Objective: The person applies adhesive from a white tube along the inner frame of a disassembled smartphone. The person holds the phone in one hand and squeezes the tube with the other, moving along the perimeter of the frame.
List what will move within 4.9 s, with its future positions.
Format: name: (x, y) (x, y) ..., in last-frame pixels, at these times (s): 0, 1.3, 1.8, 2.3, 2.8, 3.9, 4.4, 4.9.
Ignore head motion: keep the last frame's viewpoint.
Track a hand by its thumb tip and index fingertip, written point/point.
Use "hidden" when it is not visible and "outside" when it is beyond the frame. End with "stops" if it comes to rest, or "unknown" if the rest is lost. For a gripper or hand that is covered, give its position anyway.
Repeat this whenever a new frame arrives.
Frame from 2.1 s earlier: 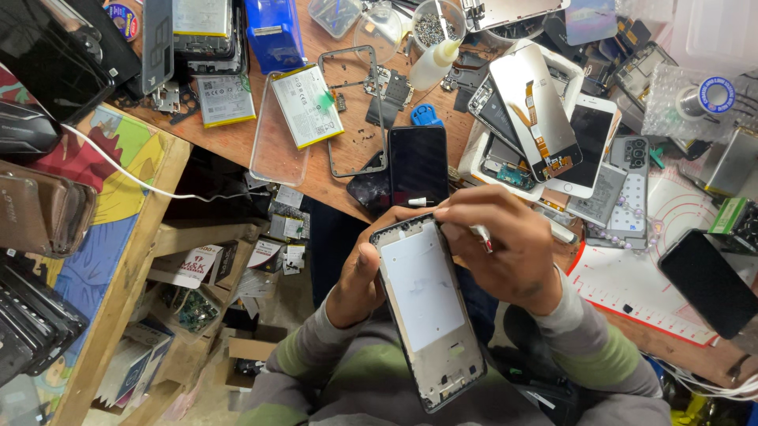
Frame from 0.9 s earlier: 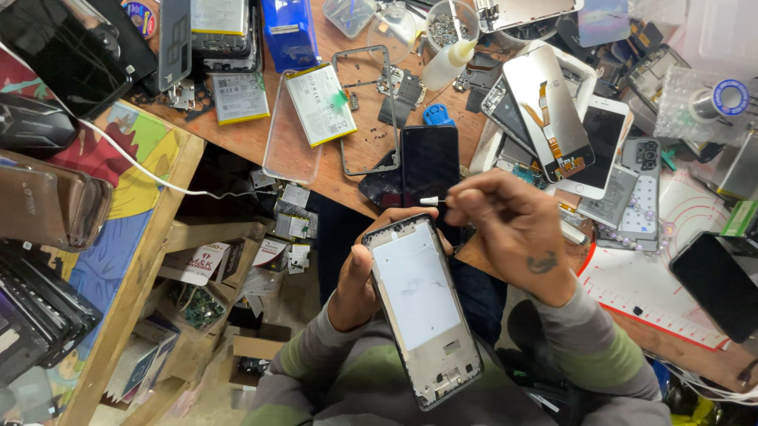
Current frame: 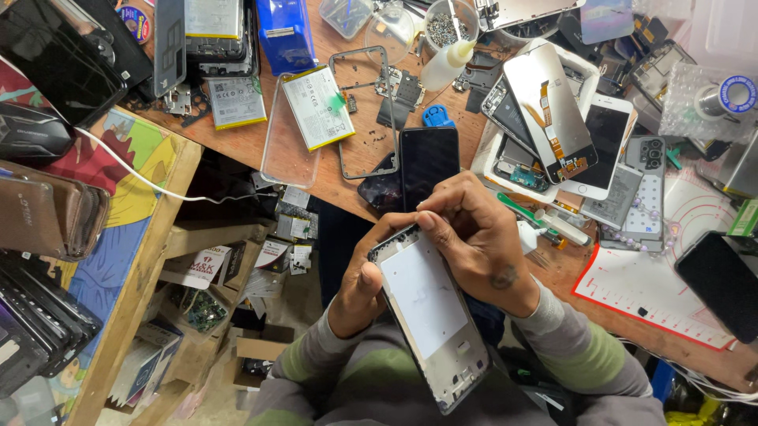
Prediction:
disassembled smartphone frame: (429, 316) (419, 322) (413, 325) (421, 331) (421, 331) (394, 287) stops
left hand: (364, 273)/(426, 220) (342, 250)/(418, 220) (345, 244)/(432, 232) (362, 257)/(436, 242) (359, 281)/(446, 242) (318, 247)/(416, 216) (320, 252)/(419, 217) (315, 255)/(417, 220)
right hand: (421, 219)/(427, 214) (447, 292)/(430, 224) (452, 222)/(441, 198) (428, 232)/(435, 237) (484, 203)/(469, 206) (411, 236)/(429, 207) stops

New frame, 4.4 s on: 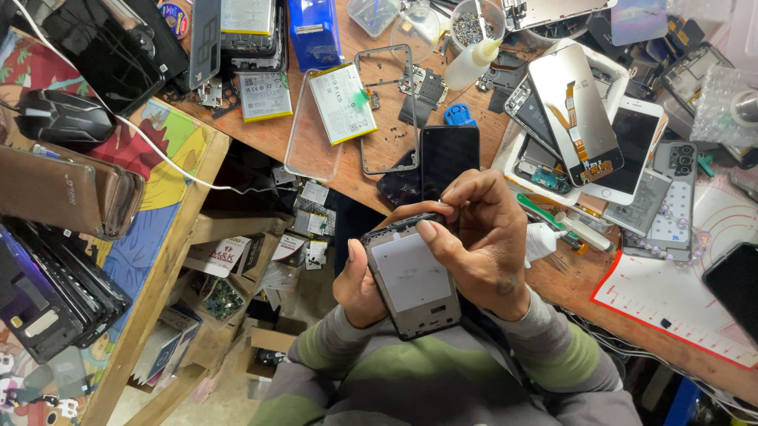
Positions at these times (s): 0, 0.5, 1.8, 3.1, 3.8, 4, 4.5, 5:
disassembled smartphone frame: (411, 277) (410, 280) (411, 282) (429, 311) (452, 360) (453, 368) stops
white adhesive tube: (538, 241) (538, 241) hidden (562, 289) (485, 333) (483, 342) stops
left hand: (342, 236)/(438, 210) (337, 239)/(437, 212) (337, 236)/(433, 211) (363, 294)/(425, 228) (392, 359)/(448, 272) (394, 369)/(450, 280) (392, 374)/(448, 286) (392, 377)/(448, 286)
right hand: (425, 223)/(450, 198) (425, 223)/(447, 198) (435, 263)/(486, 180) (540, 293)/(577, 288) (468, 348)/(502, 323) (466, 357)/(500, 335) stops

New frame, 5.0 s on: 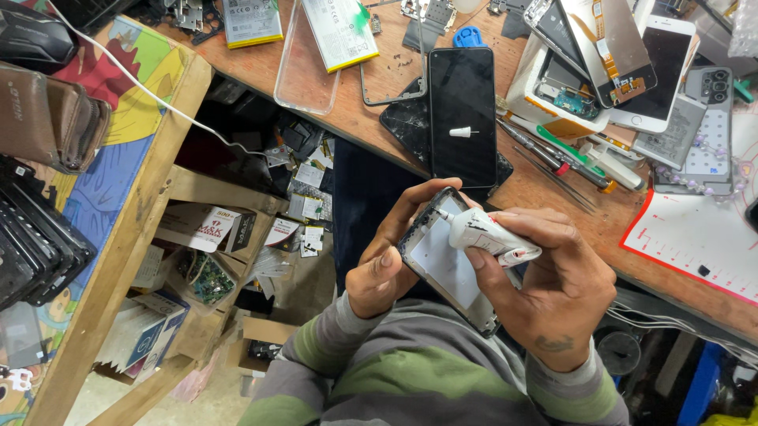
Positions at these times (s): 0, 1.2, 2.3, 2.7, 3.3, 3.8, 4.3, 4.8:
disassembled smartphone frame: (455, 262) (457, 264) (459, 263) (459, 264) (458, 265) (457, 266) (458, 272) (462, 280)
white adhesive tube: (489, 237) (488, 243) (487, 243) (486, 244) (481, 249) (479, 258) (498, 301) (475, 346)
left hand: (391, 258)/(451, 183) (394, 258)/(455, 182) (394, 253)/(456, 182) (396, 254)/(458, 182) (394, 255)/(456, 183) (392, 259)/(456, 184) (395, 266)/(454, 189) (397, 272)/(460, 197)
right hand: (472, 250)/(505, 216) (469, 257)/(507, 223) (469, 254)/(504, 223) (467, 255)/(504, 224) (463, 259)/(497, 229) (460, 271)/(494, 240) (499, 320)/(512, 273) (477, 360)/(478, 322)

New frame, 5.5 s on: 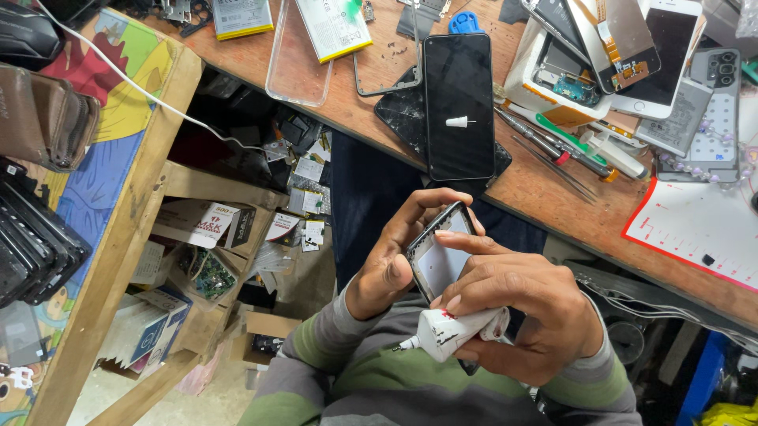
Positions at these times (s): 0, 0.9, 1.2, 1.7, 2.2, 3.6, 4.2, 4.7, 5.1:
disassembled smartphone frame: (458, 280) (460, 278) (465, 283) (467, 284) (494, 325) (489, 270) (488, 254) stops
white adhesive tube: (456, 329) (467, 344) (510, 296) (608, 261) hidden (579, 366) (509, 261) stops
left hand: (396, 269)/(462, 199) (393, 267)/(462, 198) (398, 266)/(462, 192) (395, 269)/(457, 188) (410, 341)/(480, 218) (434, 273)/(477, 182) (431, 271)/(472, 175) stops
right hand: (457, 347)/(455, 308) (465, 360)/(465, 319) (491, 312)/(524, 267) (636, 288)/(611, 249) (746, 330)/(755, 344) (615, 373)/(567, 319) (491, 272)/(532, 241) stops

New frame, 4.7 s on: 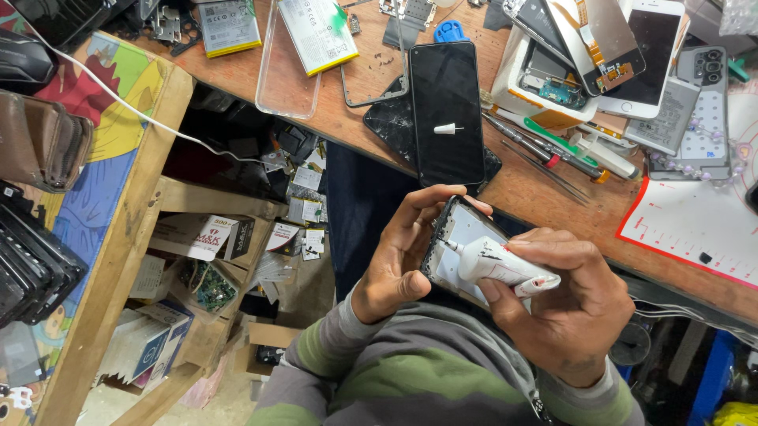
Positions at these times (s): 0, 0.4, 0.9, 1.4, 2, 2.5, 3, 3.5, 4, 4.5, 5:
disassembled smartphone frame: (476, 263) (476, 263) (476, 265) (474, 264) (474, 266) (472, 266) (471, 266) (471, 268) (472, 268) (472, 268) (451, 288)
white adhesive tube: (501, 265) (500, 264) (500, 268) (497, 270) (495, 272) (491, 281) (490, 280) (485, 286) (483, 291) (485, 287) (506, 258)
left hand: (422, 287)/(459, 186) (422, 286)/(460, 186) (420, 288)/(461, 187) (419, 286)/(461, 188) (420, 287)/(460, 190) (416, 282)/(461, 189) (416, 285)/(458, 192) (413, 282)/(458, 191) (414, 280)/(460, 192) (416, 281)/(459, 192) (389, 220)/(469, 195)
right hand: (483, 280)/(522, 247) (481, 277)/(521, 245) (480, 281)/(518, 248) (480, 284)/(516, 251) (478, 284)/(514, 253) (476, 293)/(504, 259) (474, 292)/(503, 258) (474, 298)/(498, 266) (470, 301)/(496, 267) (472, 298)/(496, 266) (492, 270)/(523, 237)

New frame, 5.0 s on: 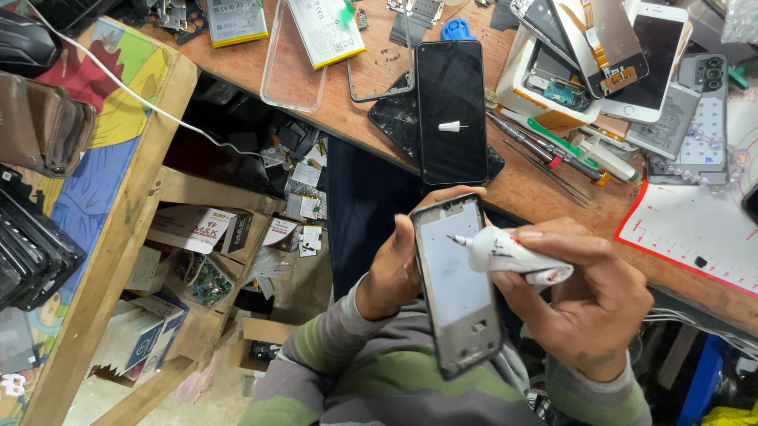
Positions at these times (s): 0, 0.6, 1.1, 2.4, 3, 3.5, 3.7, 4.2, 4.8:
white adhesive tube: (513, 256) (477, 231) (478, 232) (485, 241) (485, 245) (487, 243) (487, 238) (484, 250) (483, 249)
left hand: (397, 215)/(476, 193) (399, 200)/(473, 192) (403, 201)/(475, 196) (410, 202)/(489, 204) stops
right hand: (498, 268)/(531, 236) (457, 240)/(494, 212) (458, 240)/(492, 213) (469, 252)/(496, 223) (470, 257)/(496, 228) (471, 254)/(497, 227) (472, 249)/(500, 221) (472, 265)/(495, 236) (470, 263)/(492, 234)

